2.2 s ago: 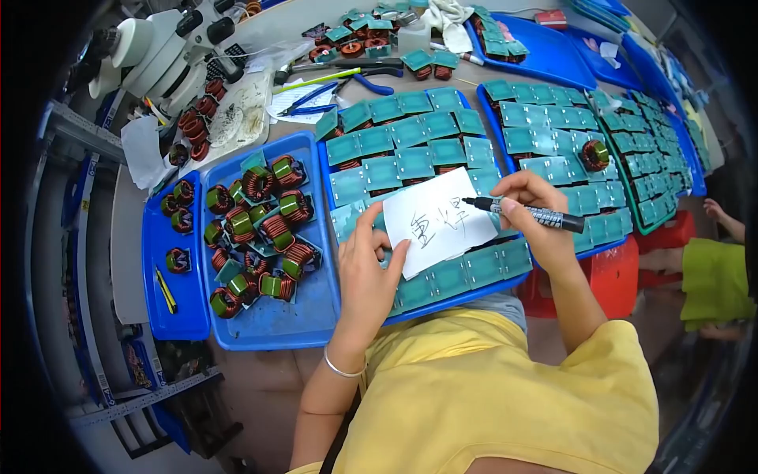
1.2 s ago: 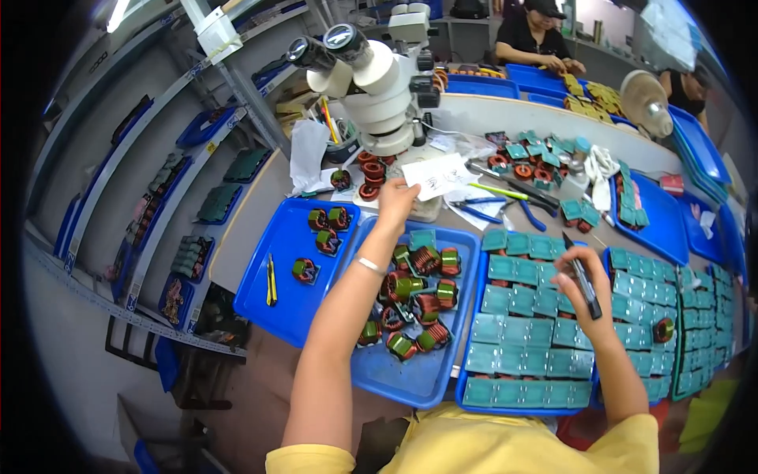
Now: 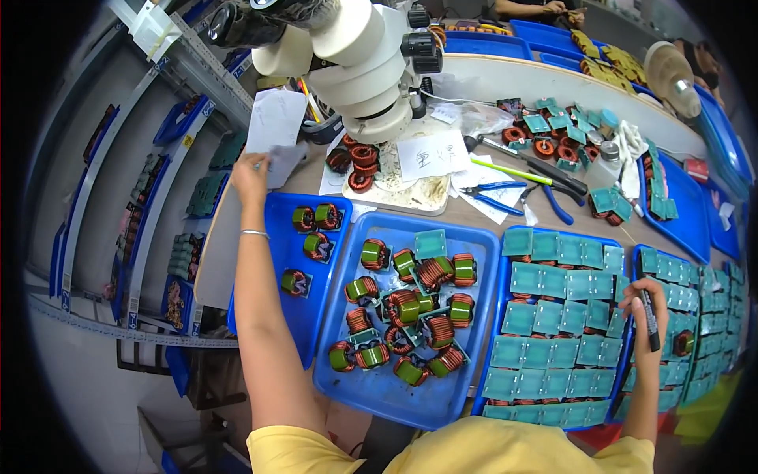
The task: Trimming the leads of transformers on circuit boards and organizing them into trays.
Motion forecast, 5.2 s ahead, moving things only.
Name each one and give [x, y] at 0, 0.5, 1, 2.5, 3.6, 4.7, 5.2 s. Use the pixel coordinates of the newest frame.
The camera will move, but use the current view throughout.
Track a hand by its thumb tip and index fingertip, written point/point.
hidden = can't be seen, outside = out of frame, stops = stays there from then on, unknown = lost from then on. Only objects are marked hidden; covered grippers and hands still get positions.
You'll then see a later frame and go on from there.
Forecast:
black marker pen: [649, 318] [644, 311] [588, 318] [660, 313] [664, 370] [581, 370] [592, 367]
stack of paper slips with green binder clip: [280, 164] [348, 237] [500, 333] [453, 302] [372, 225] stops
white paper slip with three characters: hidden hidden [517, 321] [599, 278] [550, 360] hidden [549, 357]
left hand: [270, 162]/[265, 159] [303, 255]/[299, 251] [408, 433]/[359, 321] [411, 338]/[417, 349] [526, 361]/[534, 332] unknown
right hand: [636, 300]/[636, 285] [616, 291]/[600, 293] [530, 351]/[543, 326] [616, 307]/[631, 328] [683, 347]/[647, 348] [561, 382]/[563, 371] [570, 377]/[576, 369]

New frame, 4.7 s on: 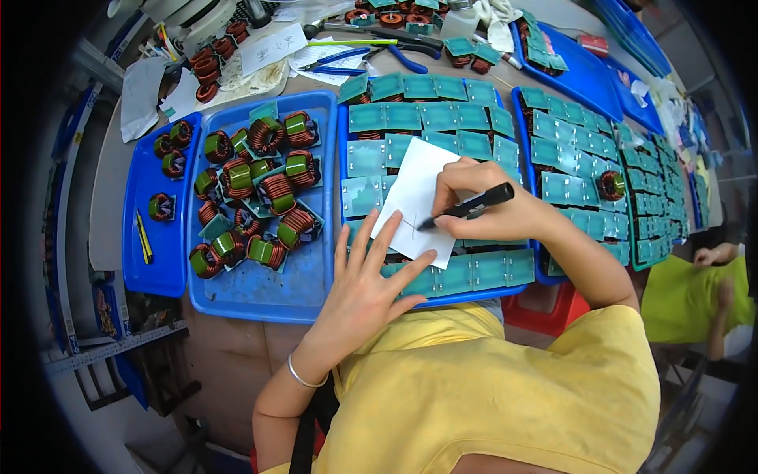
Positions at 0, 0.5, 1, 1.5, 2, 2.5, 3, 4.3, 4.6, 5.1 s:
black marker pen: [469, 206] [481, 196] [473, 177] [478, 179] [482, 181] [486, 174] [484, 172] [480, 153] [493, 153] [487, 151]
right hand: [447, 226]/[445, 211] [454, 214]/[460, 203] [450, 194]/[451, 182] [454, 196]/[455, 186] [460, 197]/[462, 187] [462, 191]/[464, 181] [462, 188]/[464, 177] [460, 168]/[469, 161] [467, 169]/[475, 162] [463, 162]/[470, 156]

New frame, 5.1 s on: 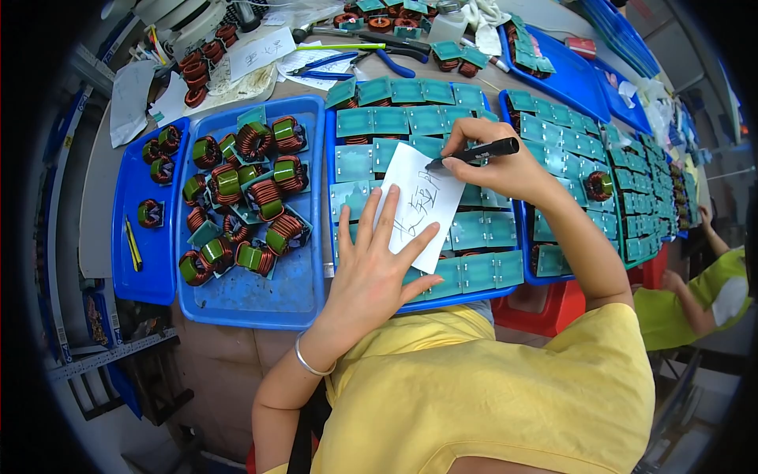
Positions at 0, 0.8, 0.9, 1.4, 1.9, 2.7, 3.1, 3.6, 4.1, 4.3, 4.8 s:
black marker pen: [474, 154] [476, 150] [478, 151] [488, 142] [475, 145] [260, 155] [256, 155] [310, 60] [422, 101] [474, 99] [398, 95]
white paper slip with three characters: hidden hidden [420, 206] [422, 206] [426, 208] [195, 252] [214, 216] [212, 207] stops
copper wire toroidal coil: hidden hidden hidden hidden hidden [219, 181] [204, 179] [229, 192] stops
right hand: [450, 166]/[457, 159] [454, 162]/[464, 156] [455, 163]/[463, 158] [458, 152]/[463, 148] [445, 158]/[439, 134] [232, 195]/[214, 161] [219, 201]/[205, 157] [260, 63]/[262, 61] [388, 85]/[383, 70] [443, 83]/[446, 72] [364, 63]/[343, 46]

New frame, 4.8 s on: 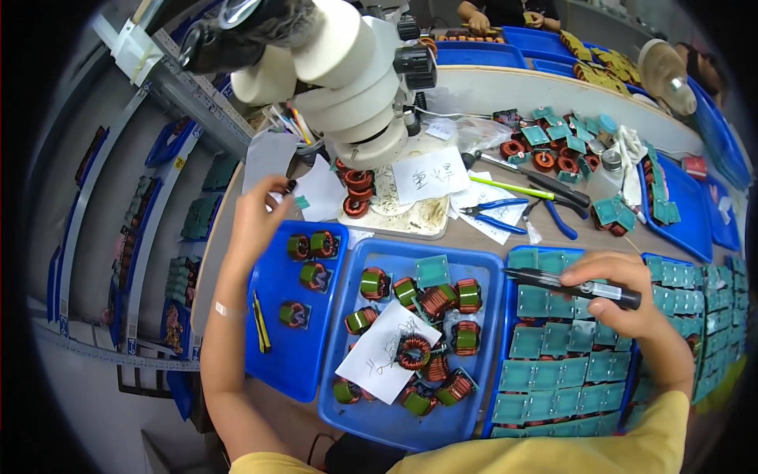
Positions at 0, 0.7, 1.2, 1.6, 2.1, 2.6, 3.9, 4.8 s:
black marker pen: [576, 288] [502, 394] [360, 283] [319, 207] stops
black marker cap: [289, 186] [397, 409] [321, 320] hidden hidden hidden hidden hidden
light blue tray of copper coils: [411, 341] [411, 341] [411, 341] [411, 341] [411, 341] [411, 341] [411, 341] [402, 365]
red plastic stool: [613, 443] [613, 443] [613, 443] [613, 443] [613, 443] [613, 443] [613, 443] [627, 421]
left hand: [289, 201]/[285, 187] [381, 415]/[384, 393] [317, 324]/[311, 309] [240, 219]/[222, 204] [294, 382]/[295, 368] [338, 405]/[343, 397] [376, 398]/[383, 394] [343, 422]/[353, 388]
right hand: [583, 309]/[566, 275] [472, 431]/[438, 420] [377, 332]/[359, 301] [405, 471]/[388, 460] outside unknown

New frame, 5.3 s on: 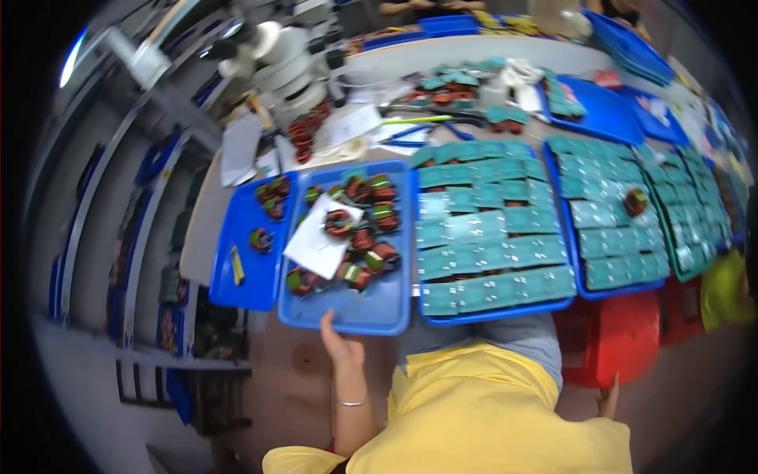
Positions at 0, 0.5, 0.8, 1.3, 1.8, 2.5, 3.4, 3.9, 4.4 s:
light blue tray of copper coils: [348, 246] [342, 257] [346, 251] [332, 257] [326, 267] [345, 254] [329, 256] [468, 189] [621, 145]
red plastic stool: [614, 338] [617, 330] [634, 321] stops
left hand: [328, 310]/[334, 304] [334, 321]/[338, 311] [330, 317]/[335, 309] [311, 317]/[321, 306] [306, 328]/[312, 309] [341, 325]/[332, 311] [302, 348]/[302, 335] [379, 254]/[381, 231] [573, 126]/[570, 124]
right hand: [617, 375]/[611, 376] [623, 357]/[611, 360] [616, 351]/[610, 355] [730, 296]/[719, 279] unknown

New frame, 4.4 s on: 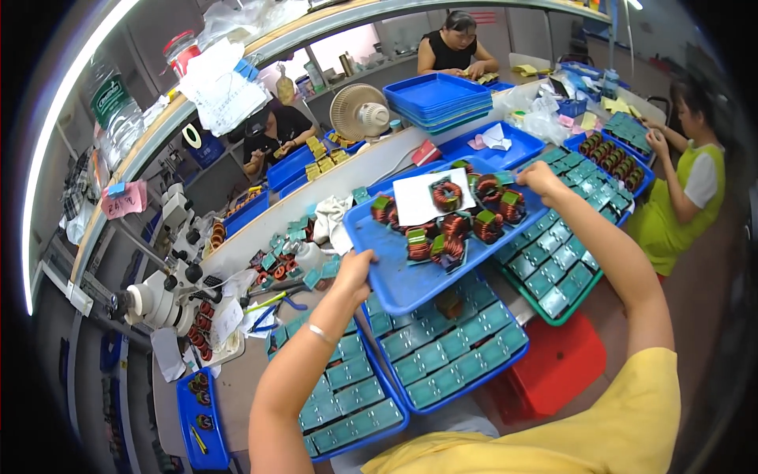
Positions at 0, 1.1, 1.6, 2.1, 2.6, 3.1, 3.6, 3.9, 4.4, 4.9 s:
light blue tray of copper coils: [444, 231] [448, 191] [450, 182] [436, 189] stops
blue tray of green circuit boards: [338, 385] [338, 385] [338, 385] [338, 385] [325, 381] [327, 382] [332, 376] [328, 381] [328, 382] [275, 418]
blue tray of green circuit boards with one coil on top: [448, 340] [448, 340] [448, 340] [448, 340] [444, 317] [442, 318] [440, 316] stops
left hand: [376, 255]/[377, 252] [406, 187]/[399, 193] [351, 164]/[345, 155] [265, 365]/[257, 345] [330, 411]/[313, 391] [358, 439]/[340, 420] [357, 442]/[339, 422] [302, 430]/[284, 416] [296, 429]/[304, 434] [252, 464]/[258, 465]
right hand: [515, 181]/[514, 180] [504, 160]/[508, 161] [488, 162]/[489, 158] [499, 300]/[484, 289] [471, 360]/[469, 351] [481, 357]/[479, 344] [486, 349]/[481, 339] [412, 404]/[398, 385] [381, 388]/[381, 361] [315, 437]/[314, 406]

